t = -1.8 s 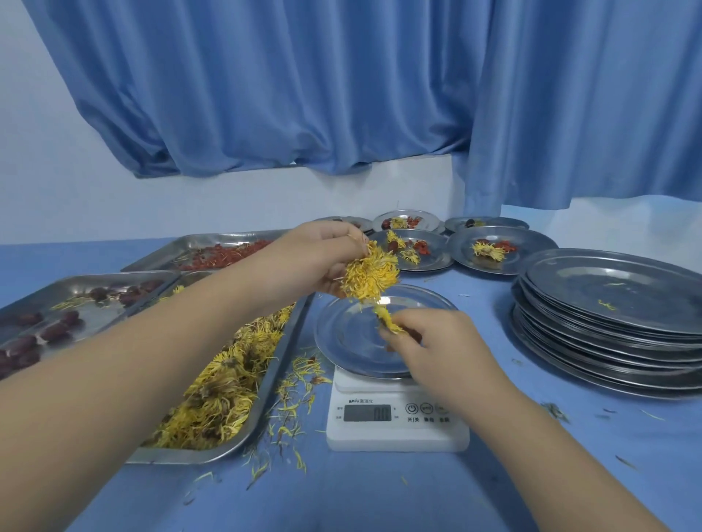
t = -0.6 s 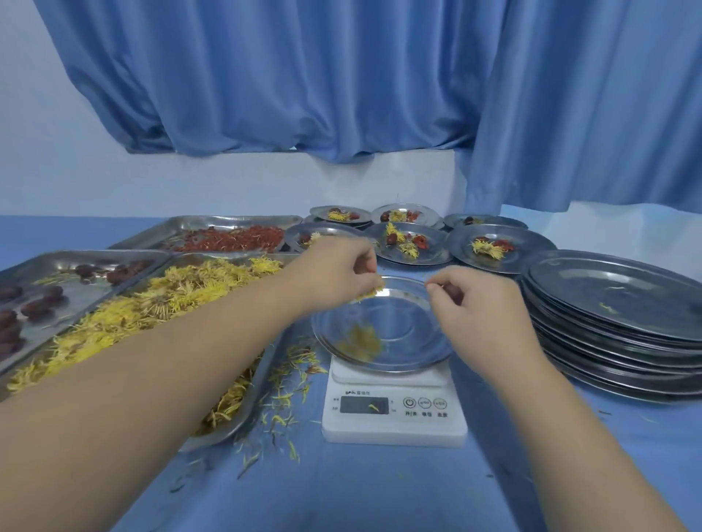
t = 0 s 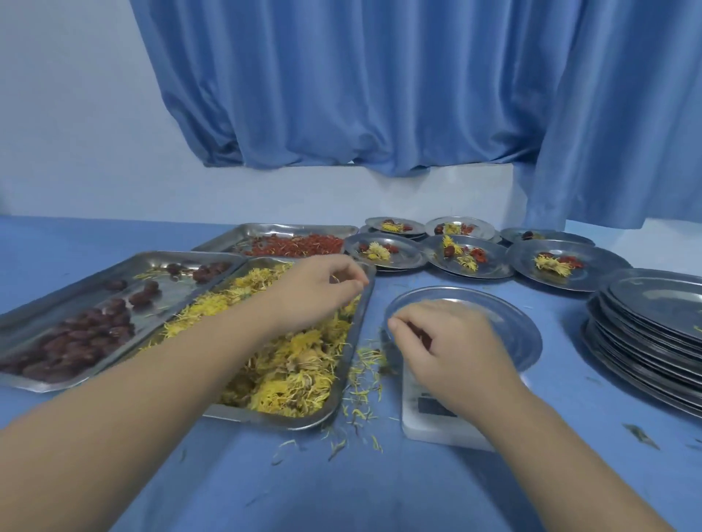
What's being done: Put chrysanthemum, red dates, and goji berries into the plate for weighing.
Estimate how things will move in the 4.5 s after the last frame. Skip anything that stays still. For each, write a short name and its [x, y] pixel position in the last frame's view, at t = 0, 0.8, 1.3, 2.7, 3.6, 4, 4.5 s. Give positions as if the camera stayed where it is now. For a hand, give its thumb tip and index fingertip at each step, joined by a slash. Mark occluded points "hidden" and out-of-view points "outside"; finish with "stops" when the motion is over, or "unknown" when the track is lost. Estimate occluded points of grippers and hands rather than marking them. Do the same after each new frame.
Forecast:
left hand: [364, 280]/[369, 286] [152, 312]/[181, 311] [177, 279]/[186, 271] [322, 227]/[328, 231] [330, 254]/[331, 256] [322, 258]/[330, 263] [308, 255]/[317, 258]
right hand: [396, 319]/[410, 347] [317, 325]/[318, 336] [334, 312]/[334, 332] [462, 223]/[453, 226] [448, 234]/[439, 238] [448, 236]/[442, 246] [452, 236]/[447, 245]

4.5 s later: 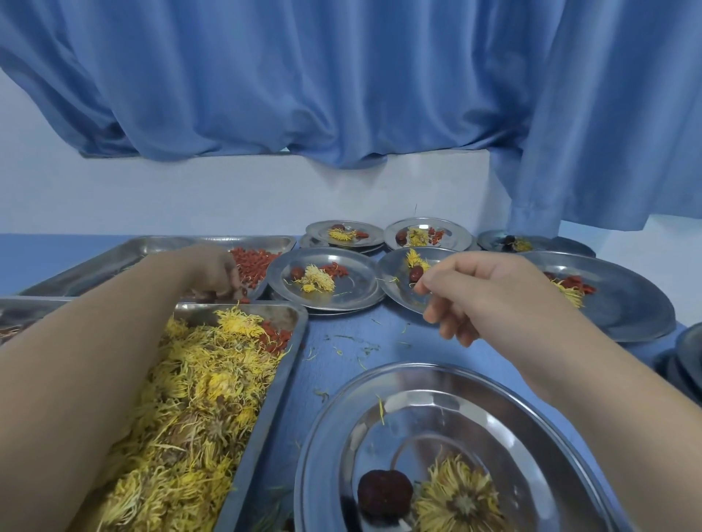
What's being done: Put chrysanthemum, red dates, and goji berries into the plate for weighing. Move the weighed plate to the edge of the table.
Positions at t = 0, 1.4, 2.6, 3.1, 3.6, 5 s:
round steel plate: [450, 472] [450, 472] [450, 472] [450, 472] [447, 485] [442, 263]
pinch of red goji berries: hidden [386, 373] [428, 265] stops
left hand: [212, 289]/[227, 293] [396, 379]/[429, 372] [443, 415]/[446, 385] [290, 379]/[318, 374] [305, 404]/[321, 390] [187, 360]/[248, 339]
right hand: [423, 280]/[415, 299] [501, 185]/[482, 219] [618, 525]/outside [618, 520]/outside [591, 496]/[631, 526] [491, 277]/[491, 269]

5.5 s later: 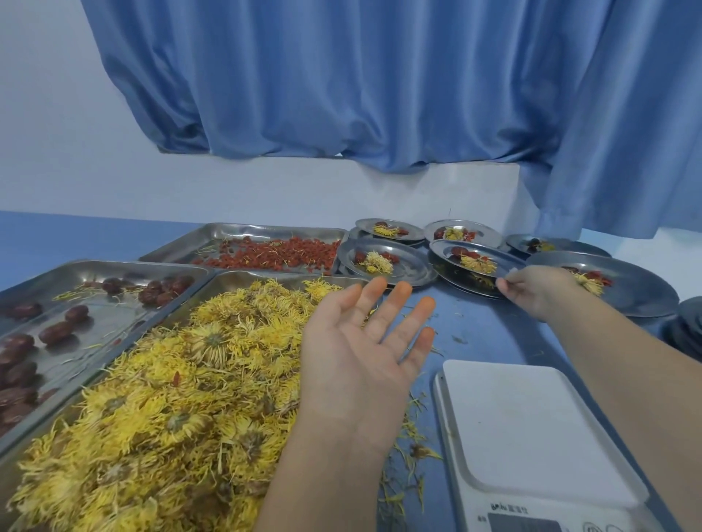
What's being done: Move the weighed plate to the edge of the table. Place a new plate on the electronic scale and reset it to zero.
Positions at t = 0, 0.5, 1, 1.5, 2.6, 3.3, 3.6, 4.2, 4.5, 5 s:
round steel plate: outside outside outside outside [521, 381] [545, 403] stops
left hand: [366, 283]/[394, 273] [412, 287]/[433, 286] [503, 327]/[533, 332] [497, 333]/[523, 337] [392, 291]/[401, 287] [428, 305]/[433, 299] [429, 306]/[434, 302] [440, 313]/[449, 308] [443, 318]/[452, 309] [438, 322]/[454, 309]
right hand: [503, 281]/[509, 274] [517, 280]/[516, 278] outside outside [617, 465]/[623, 479] outside outside outside outside outside

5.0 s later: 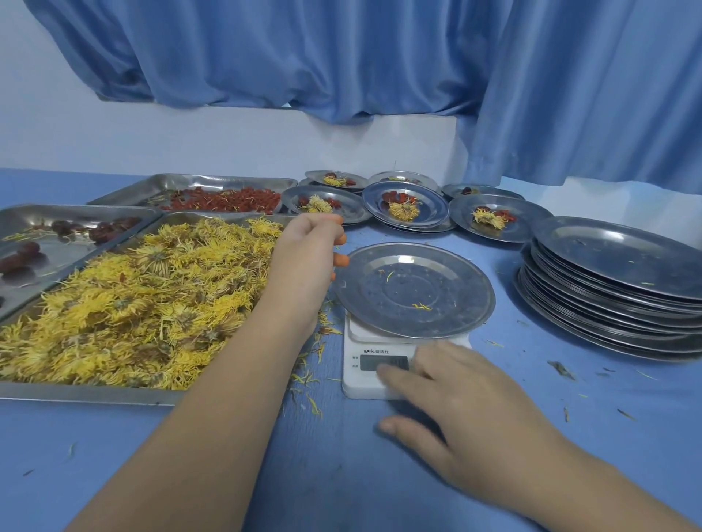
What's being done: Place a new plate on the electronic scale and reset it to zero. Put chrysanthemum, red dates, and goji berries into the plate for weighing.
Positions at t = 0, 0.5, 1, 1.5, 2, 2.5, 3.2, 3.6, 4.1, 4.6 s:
clump of dried yellow chrysanthemum: hidden hidden hidden [204, 290] [195, 257] [210, 246] [269, 221] [220, 202] [408, 260] [414, 284]
left hand: [332, 228]/[343, 216] [354, 236]/[362, 228] [246, 323]/[251, 302] [200, 282]/[227, 282] [177, 236]/[206, 231] [190, 238]/[211, 219] [253, 213]/[270, 197] [211, 199]/[227, 182] [401, 236]/[409, 226] [328, 235]/[340, 234]
right hand: [383, 419]/[391, 388] [447, 351]/[489, 376] [437, 354]/[479, 384] [437, 362]/[483, 388] [439, 353]/[488, 386] [371, 322]/[391, 350] [255, 267]/[274, 233] [259, 300]/[244, 265] [477, 246]/[473, 251] [416, 270]/[418, 285]

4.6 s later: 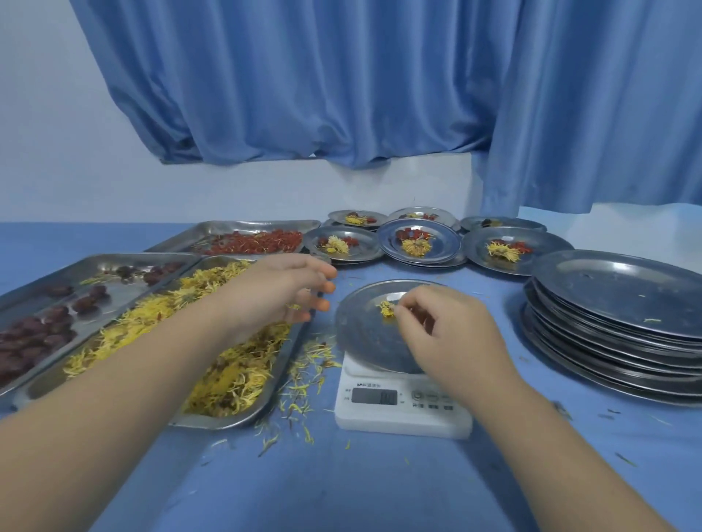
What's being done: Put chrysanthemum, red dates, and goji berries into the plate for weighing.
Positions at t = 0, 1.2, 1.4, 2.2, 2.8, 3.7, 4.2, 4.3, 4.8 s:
dried red date: hidden hidden hidden [102, 286] [306, 291] [395, 326] stops
left hand: [324, 277]/[336, 275] [81, 312]/[100, 303] [82, 313]/[95, 307] [98, 296]/[114, 288] [304, 291]/[325, 282] [260, 249]/[266, 251] [266, 234]/[265, 239] [274, 236]/[276, 237] [281, 254]/[302, 257]
right hand: [400, 308]/[401, 323] [216, 333]/[222, 348] [221, 326]/[228, 344] [229, 321]/[235, 340] [415, 283]/[415, 309] [371, 263]/[392, 278] [373, 236]/[390, 252] [379, 233]/[394, 249] [387, 234]/[402, 249]

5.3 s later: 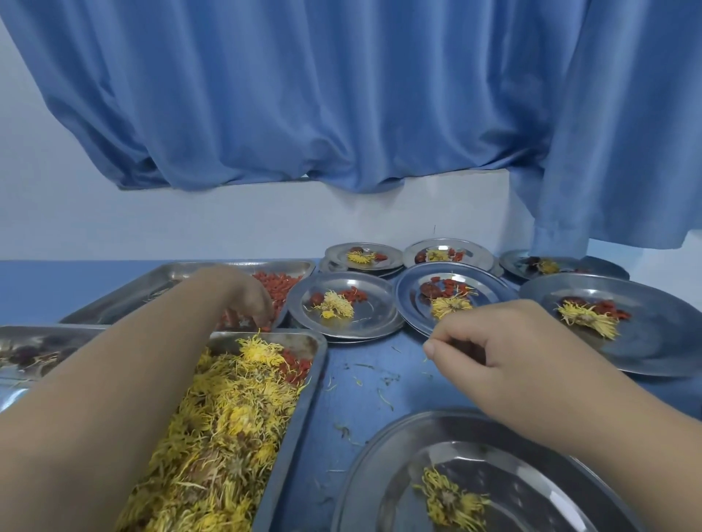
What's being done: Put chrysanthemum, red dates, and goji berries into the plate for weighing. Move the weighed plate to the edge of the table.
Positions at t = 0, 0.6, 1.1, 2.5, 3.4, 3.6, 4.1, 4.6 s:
round steel plate: [488, 505] [488, 505] [488, 505] [488, 505] [479, 516] [478, 514] [460, 442] [505, 316]
left hand: [260, 327]/[272, 320] [256, 315]/[256, 327] [247, 307]/[257, 308] [430, 502]/[473, 517] [322, 461]/[351, 459] [330, 467]/[360, 466] [254, 422]/[286, 404] [278, 451]/[321, 439]
right hand: [424, 341]/[448, 366] [429, 340]/[451, 371] [435, 339]/[468, 373] outside outside outside [601, 512]/[636, 522] [566, 352]/[569, 333]

